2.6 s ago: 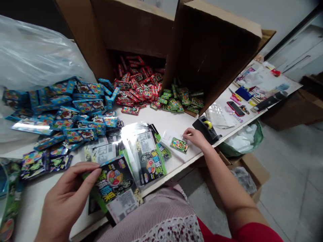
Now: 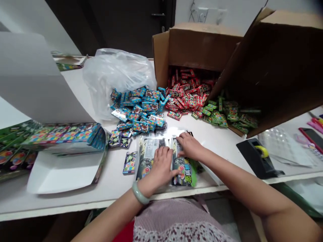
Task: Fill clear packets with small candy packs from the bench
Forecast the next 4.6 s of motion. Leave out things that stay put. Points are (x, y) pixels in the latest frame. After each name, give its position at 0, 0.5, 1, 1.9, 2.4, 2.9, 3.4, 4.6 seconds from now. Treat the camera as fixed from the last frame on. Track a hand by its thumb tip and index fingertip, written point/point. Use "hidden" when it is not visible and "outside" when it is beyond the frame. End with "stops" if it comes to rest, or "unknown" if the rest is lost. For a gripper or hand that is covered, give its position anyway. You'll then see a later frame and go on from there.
clear packet with black and green card: (181, 156) (179, 153) (168, 152) (162, 149) (161, 151) (158, 168) (164, 178) (162, 192)
left hand: (181, 168)/(175, 151) (171, 155)/(170, 144) (159, 153)/(165, 142) (158, 144)/(159, 139) (159, 159)/(159, 150) (148, 143)/(149, 136) (154, 152)/(150, 142) (155, 156)/(154, 161)
right hand: (178, 157)/(177, 141) (188, 148)/(188, 140) (178, 139)/(184, 137) (169, 153)/(174, 150) (167, 148)/(171, 149) (164, 164)/(173, 163) (172, 163)/(175, 153) (169, 157)/(172, 159)

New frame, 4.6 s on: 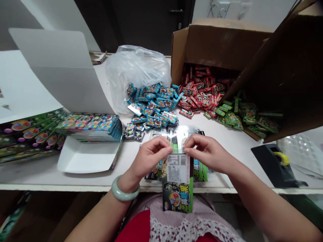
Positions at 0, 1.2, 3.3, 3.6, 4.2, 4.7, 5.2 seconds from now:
clear packet with black and green card: (177, 182) (181, 176) hidden (170, 151) (159, 144) (166, 145) (166, 146)
green candy pack: hidden hidden (225, 123) (214, 128) (191, 141) (189, 141) (182, 140)
left hand: (170, 148)/(169, 153) (171, 145)/(169, 144) unknown
right hand: (184, 151)/(186, 153) (243, 158)/(241, 159) (227, 124)/(225, 123) (218, 128)/(214, 126) (190, 147)/(191, 132) (194, 151)/(186, 134) (184, 154)/(180, 135)

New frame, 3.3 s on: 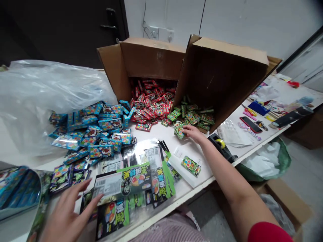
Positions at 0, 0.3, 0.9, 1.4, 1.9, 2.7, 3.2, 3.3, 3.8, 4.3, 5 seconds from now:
clear packet with black and green card: hidden (130, 183) (111, 183) (118, 183) (115, 186) (109, 181) (119, 179) (117, 184) (108, 187) (100, 188) (114, 180)
green candy pack: (180, 130) (170, 138) (152, 161) (144, 166) (134, 170) hidden hidden hidden hidden hidden hidden
red candy pack: (143, 127) (143, 127) (143, 127) (143, 127) (143, 127) (145, 132) (138, 165) (137, 168) hidden hidden hidden
purple candy pack: hidden hidden hidden hidden hidden hidden hidden hidden hidden (130, 133) (133, 160)
right hand: (181, 130)/(180, 129) (173, 138)/(171, 137) (152, 167)/(150, 150) (153, 175)/(139, 159) (139, 186)/(129, 164) (146, 130)/(147, 128) (137, 167)/(132, 153) (135, 170)/(132, 156) (134, 142)/(134, 139) (136, 134)/(137, 132) (139, 164)/(145, 158)

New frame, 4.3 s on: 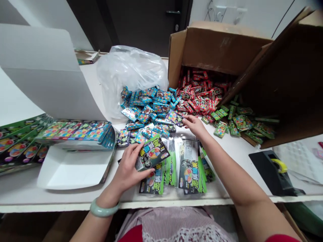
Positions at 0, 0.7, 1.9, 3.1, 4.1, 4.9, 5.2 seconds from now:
clear packet with black and green card: (150, 154) (161, 153) (152, 160) (159, 156) (162, 160) (165, 164) (163, 162)
purple candy pack: (175, 118) (179, 142) hidden hidden hidden hidden hidden
blue candy pack: hidden hidden (162, 129) hidden (186, 149) (189, 161) (186, 157)
left hand: (152, 166)/(145, 142) (161, 167)/(154, 143) (151, 174)/(145, 149) (158, 169)/(154, 144) (159, 175)/(156, 147) (160, 181)/(161, 152) (161, 180)/(159, 150)
right hand: (181, 120)/(181, 119) (185, 149)/(189, 145) (164, 130)/(165, 130) (190, 141)/(187, 133) (192, 161)/(184, 140) (195, 170)/(181, 153) (193, 168)/(180, 150)

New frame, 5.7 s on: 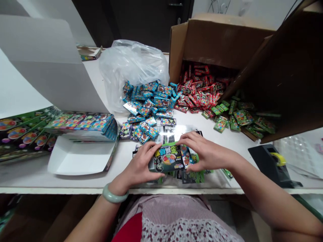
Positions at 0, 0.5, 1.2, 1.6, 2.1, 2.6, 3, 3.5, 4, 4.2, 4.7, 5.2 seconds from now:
clear packet with black and green card: (166, 158) (165, 162) (169, 178) (169, 177) (168, 178) (171, 175) (168, 170) (166, 169) (170, 170) (172, 172) (171, 171) (172, 174)
blue candy pack: (186, 156) (174, 141) (172, 152) (170, 152) (171, 157) (169, 152) hidden hidden hidden hidden hidden hidden
white sticker sheet: (220, 155) (220, 155) (220, 155) (220, 155) (220, 155) (220, 155) (220, 155) (219, 158) (222, 159) (229, 154) (221, 152) hidden
green candy pack: (227, 173) (227, 173) (227, 173) (227, 173) (227, 173) (227, 173) (227, 173) (227, 173) (227, 173) (243, 163) (228, 158) (228, 158)
left hand: (161, 172)/(161, 143) (166, 159)/(160, 142) (163, 155)/(164, 152) (166, 152)/(165, 153) (163, 154)/(165, 159) (164, 156)/(163, 151) (160, 152)/(160, 148) (159, 151)/(157, 145) (162, 150)/(162, 147) (165, 151)/(164, 149) (165, 151)/(163, 148) (169, 152)/(169, 150)
right hand: (187, 166)/(176, 144) (181, 148)/(179, 138) (184, 153)/(184, 155) (178, 154)/(181, 153) (178, 158)/(180, 160) (180, 156)/(178, 155) (242, 151)/(240, 151) (238, 163)/(238, 162) (244, 164)/(243, 165) (250, 157)/(250, 159) (240, 150)/(240, 151) (187, 151)/(189, 152)

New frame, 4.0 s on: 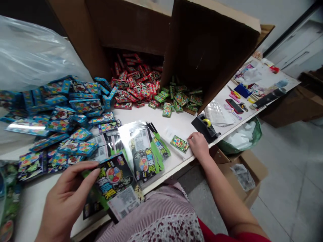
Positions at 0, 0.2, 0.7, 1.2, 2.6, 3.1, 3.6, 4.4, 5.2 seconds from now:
clear packet with black and green card: (116, 188) (117, 189) (116, 188) (111, 195) outside outside outside hidden hidden
white sticker sheet: (174, 143) (176, 136) (173, 136) hidden hidden (178, 133) (178, 133) (178, 133) (170, 137)
left hand: (97, 170)/(96, 166) (100, 171)/(98, 168) (100, 170)/(99, 166) (105, 169)/(105, 166) outside outside outside (167, 136)/(179, 141) (164, 128)/(164, 124)
right hand: (190, 139)/(190, 140) (190, 132)/(191, 133) (186, 129)/(186, 130) (120, 159)/(123, 158) (94, 166)/(98, 164) unknown

